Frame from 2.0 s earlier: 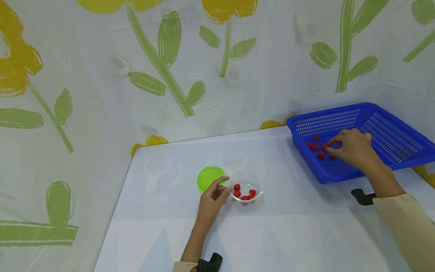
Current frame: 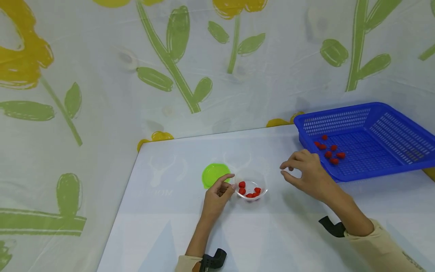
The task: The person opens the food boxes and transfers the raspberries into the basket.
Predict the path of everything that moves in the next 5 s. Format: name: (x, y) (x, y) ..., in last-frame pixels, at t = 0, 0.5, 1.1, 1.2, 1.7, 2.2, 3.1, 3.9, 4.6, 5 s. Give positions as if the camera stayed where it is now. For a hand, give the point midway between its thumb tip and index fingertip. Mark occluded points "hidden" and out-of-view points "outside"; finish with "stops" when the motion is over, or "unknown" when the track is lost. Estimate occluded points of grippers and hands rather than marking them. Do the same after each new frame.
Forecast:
red raspberry: (242, 191) (242, 191) (242, 191) (242, 191) (242, 190) (248, 185) (282, 162) (326, 143) (340, 154) (342, 155)
right hand: (282, 174) (251, 189) (241, 192) (240, 192) (241, 194) (248, 189) (285, 167) (331, 148) (343, 154) (346, 158)

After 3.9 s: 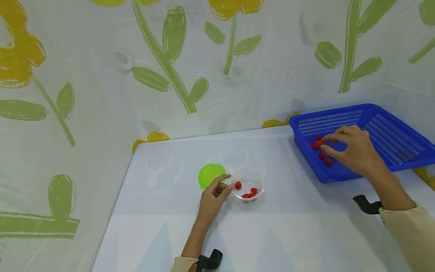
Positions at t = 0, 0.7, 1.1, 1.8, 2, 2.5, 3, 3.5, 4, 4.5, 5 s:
red raspberry: (320, 144) (334, 154) (336, 155) (337, 165) stops
red raspberry: (238, 185) (238, 185) (238, 185) (238, 185) (238, 185) (238, 185) (238, 185) (238, 185) (238, 185) (240, 183) (254, 172)
right hand: (325, 148) (337, 154) (340, 158) (337, 156) (332, 151) (301, 161) (267, 175) (244, 185) (239, 187) (241, 186) (255, 176)

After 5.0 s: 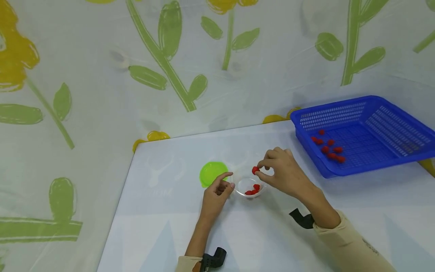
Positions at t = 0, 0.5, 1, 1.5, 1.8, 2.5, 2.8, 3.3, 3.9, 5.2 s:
red raspberry: (256, 170) (300, 145) (324, 136) (321, 143) hidden hidden hidden hidden (319, 142) (319, 142)
right hand: (256, 174) (304, 151) (329, 138) (323, 147) (322, 149) (321, 147) (323, 139) (293, 155) (257, 184) (255, 186)

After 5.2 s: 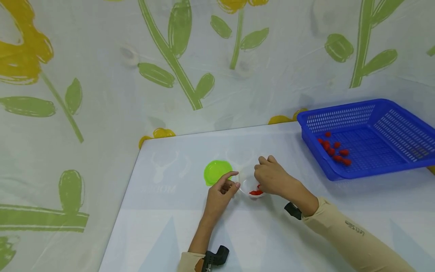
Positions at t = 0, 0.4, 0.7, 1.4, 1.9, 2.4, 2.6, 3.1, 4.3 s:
red raspberry: (260, 187) (260, 187) (260, 187) (267, 166) (308, 144) (332, 141) (333, 144) hidden hidden
right hand: (260, 186) (260, 186) (260, 186) (268, 171) (310, 151) (335, 144) (335, 148) (333, 155) (295, 162)

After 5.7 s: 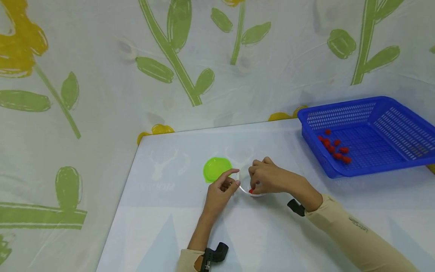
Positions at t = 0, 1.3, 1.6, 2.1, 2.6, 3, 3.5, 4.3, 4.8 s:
red raspberry: (251, 191) (294, 152) (320, 141) (339, 154) (338, 159) (338, 163) stops
right hand: (252, 194) (297, 157) (324, 147) (340, 153) (337, 163) (332, 156) (318, 155) (277, 175) (269, 181)

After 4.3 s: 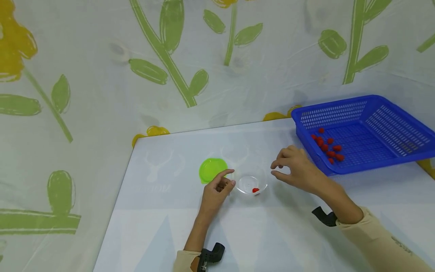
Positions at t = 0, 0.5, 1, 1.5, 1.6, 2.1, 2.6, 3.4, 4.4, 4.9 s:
red raspberry: (256, 190) (256, 190) (256, 190) (256, 190) (255, 190) (255, 190) (256, 190) (260, 172) (305, 146) (330, 139)
right hand: (272, 174) (264, 180) (258, 185) (255, 189) (254, 191) (255, 192) (256, 192) (262, 176) (311, 152) (334, 146)

